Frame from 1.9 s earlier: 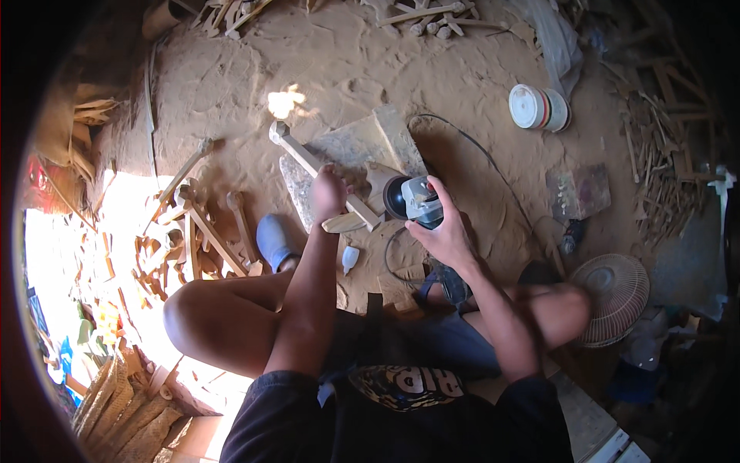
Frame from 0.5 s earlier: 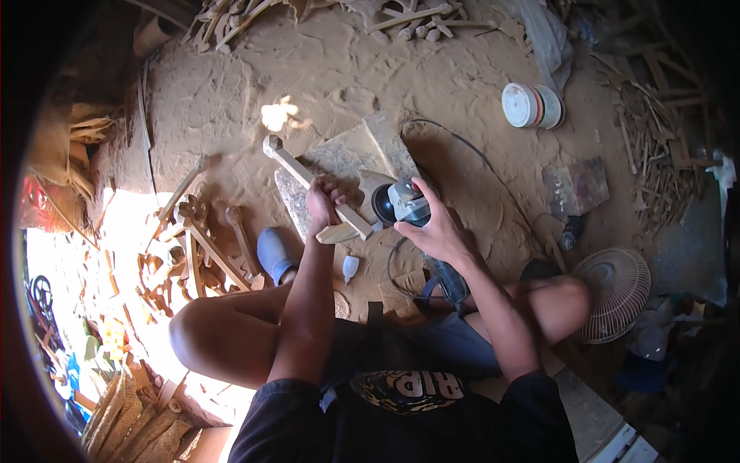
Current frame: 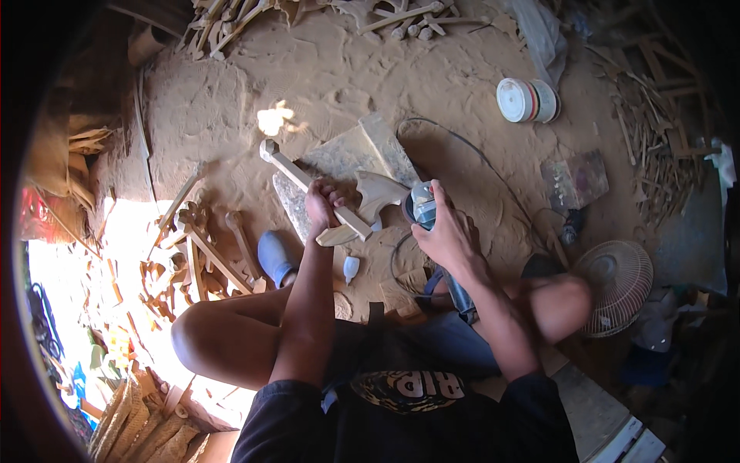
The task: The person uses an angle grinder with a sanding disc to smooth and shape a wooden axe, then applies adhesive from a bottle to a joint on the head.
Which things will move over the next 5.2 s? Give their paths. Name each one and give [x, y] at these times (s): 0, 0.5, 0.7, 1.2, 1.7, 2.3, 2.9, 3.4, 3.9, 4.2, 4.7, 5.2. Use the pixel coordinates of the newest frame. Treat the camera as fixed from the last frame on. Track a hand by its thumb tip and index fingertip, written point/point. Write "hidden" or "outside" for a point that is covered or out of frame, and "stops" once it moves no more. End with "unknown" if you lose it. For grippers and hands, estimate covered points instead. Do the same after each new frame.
angle grinder with sanding disc: [428, 213] [462, 182] [528, 167] [581, 154] [518, 126] [524, 129] [502, 132] [500, 125] [506, 142] [516, 147] [509, 144] [509, 141]
wooden axe with knobbed handle: [317, 192] [309, 186] [307, 180] [64, 255] [208, 427] [224, 403] stops
left hand: [319, 179]/[320, 184] [322, 176]/[325, 187] [318, 178]/[322, 188] [58, 284]/[74, 285] [182, 410]/[181, 424] [416, 357]/[406, 346] [362, 376]/[360, 361] [323, 417]/[328, 402] [336, 392]/[331, 383] [331, 408]/[333, 405] [379, 417]/[379, 416] [360, 408]/[360, 407]
right hand: [420, 226]/[440, 179] [448, 196]/[481, 151] [506, 172]/[545, 137] [589, 126]/[582, 113] [534, 97]/[523, 93] [531, 100]/[522, 103] [521, 97]/[508, 105] [500, 95]/[488, 99] [517, 108]/[495, 116] [529, 124]/[509, 120] [523, 117]/[494, 120] [527, 110]/[494, 120]

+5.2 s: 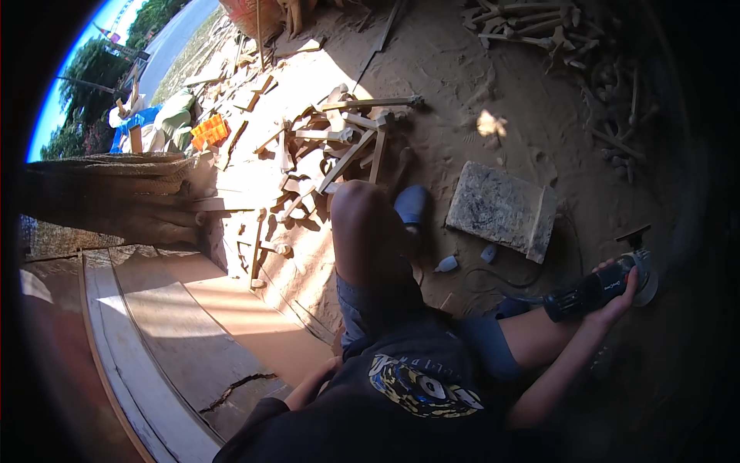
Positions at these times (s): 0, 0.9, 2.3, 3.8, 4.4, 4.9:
angle grinder with sanding disc: [615, 278] [626, 336] [622, 347] [545, 264] [589, 269] [589, 262]
wooden axe with knobbed handle: [346, 161] [346, 161] [484, 143] [468, 208] [503, 203] [502, 209]
left hand: [347, 352]/[344, 352] [335, 172]/[342, 175] [516, 144]/[530, 132] [490, 221]/[492, 217] [489, 205]/[493, 195] [478, 200]/[479, 177]
right hand: [637, 270]/[618, 260] [642, 335]/[630, 322] [632, 352]/[625, 338] [527, 268]/[560, 251] [576, 268]/[606, 263] [576, 260]/[608, 257]

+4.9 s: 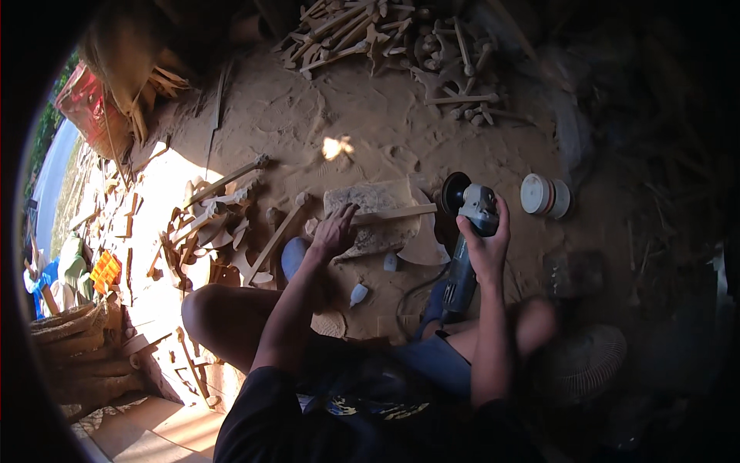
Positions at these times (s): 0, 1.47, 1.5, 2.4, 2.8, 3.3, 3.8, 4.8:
angle grinder with sanding disc: [478, 213] [441, 234] [434, 234] [400, 236] [400, 236] [403, 236] [401, 237] [401, 243]
wooden axe with knobbed handle: [376, 216] [318, 214] [315, 213] [320, 214] [320, 216] [324, 209] stops
left hand: [348, 222]/[338, 201] [301, 190]/[308, 195] [297, 189]/[304, 193] [313, 193]/[311, 200] [307, 194]/[312, 204] [318, 188]/[321, 186] [323, 185]/[324, 191] [322, 182]/[320, 185]
right hand: [463, 219]/[494, 196] [425, 241]/[456, 217] [419, 242]/[451, 217] [387, 244]/[407, 214] [388, 245]/[407, 215] [389, 243]/[409, 213] [388, 247]/[408, 218] [390, 251]/[409, 220]

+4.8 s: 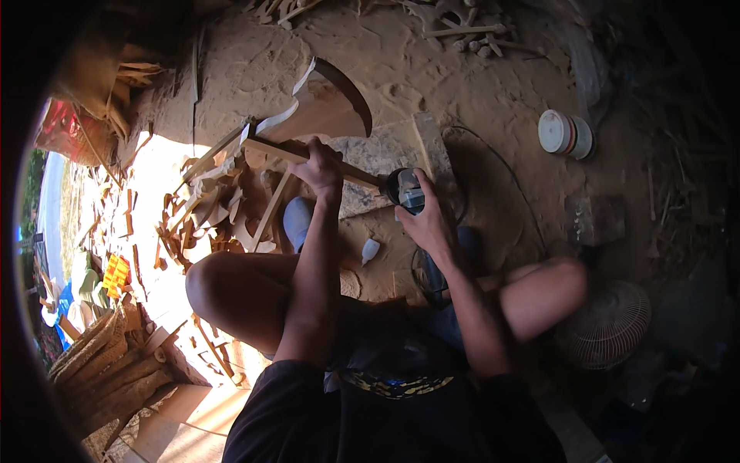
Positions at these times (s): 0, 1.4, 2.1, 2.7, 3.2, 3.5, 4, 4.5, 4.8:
wooden axe with knobbed handle: [321, 163] [309, 168] [299, 184] [302, 177] [305, 175] [296, 182] [298, 193] stops
left hand: [312, 138]/[311, 140] [284, 140]/[293, 153] [276, 166]/[285, 171] [274, 154]/[279, 158] [272, 153]/[278, 158] [281, 165]/[285, 170] [280, 180]/[288, 185] stops
right hand: [400, 207]/[419, 168] [392, 207]/[413, 169] [411, 199]/[437, 163] [395, 209]/[414, 173] [393, 210]/[412, 173] [405, 203]/[427, 167] [398, 205]/[418, 169] [392, 201]/[410, 165] [392, 198]/[408, 160]

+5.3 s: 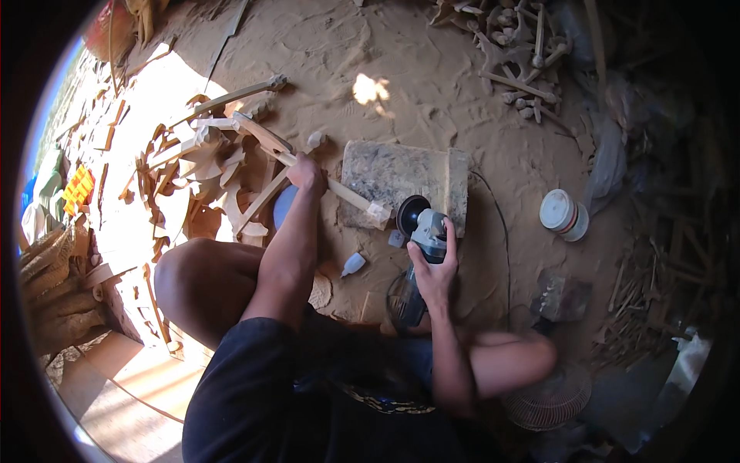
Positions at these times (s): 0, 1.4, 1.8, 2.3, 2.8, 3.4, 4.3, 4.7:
angle grinder with sanding disc: [429, 237] [414, 239] [406, 238] [429, 241] [418, 242] [460, 242] [430, 233] [426, 235]
wooden axe with knobbed handle: [318, 178] [320, 175] [318, 175] [328, 165] [334, 161] [325, 142] [350, 156] [356, 157]
left hand: [299, 154]/[307, 162] [304, 150]/[308, 159] [302, 153]/[309, 162] [310, 133]/[306, 135] [323, 128]/[319, 129] [305, 99]/[309, 116] [347, 115]/[345, 120] [355, 120]/[354, 122]
right hand: [411, 246]/[442, 220] [400, 255]/[427, 218] [393, 253]/[418, 215] [413, 254]/[443, 220] [404, 254]/[433, 221] [442, 249]/[478, 225] [413, 243]/[445, 213] [410, 246]/[443, 215]

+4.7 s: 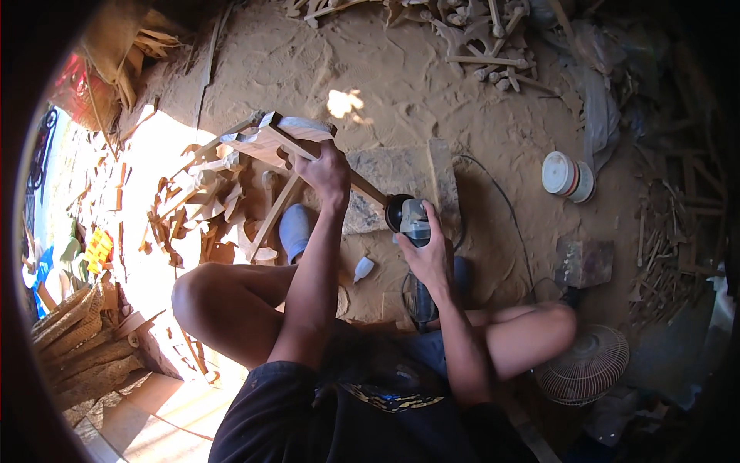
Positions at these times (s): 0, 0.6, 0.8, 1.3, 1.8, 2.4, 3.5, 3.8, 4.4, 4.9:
wooden axe with knobbed handle: [331, 167] [344, 169] [347, 170] [348, 165] [322, 174] [335, 172] [310, 180] [306, 182] [314, 177] [308, 182]
left hand: [321, 134]/[322, 136] [339, 139]/[341, 140] [340, 135]/[343, 141] [350, 133]/[347, 143] [305, 145]/[307, 151] [327, 140]/[334, 153] [288, 156]/[294, 164] [286, 160]/[294, 167] [293, 150]/[300, 160] [290, 161]/[297, 165]

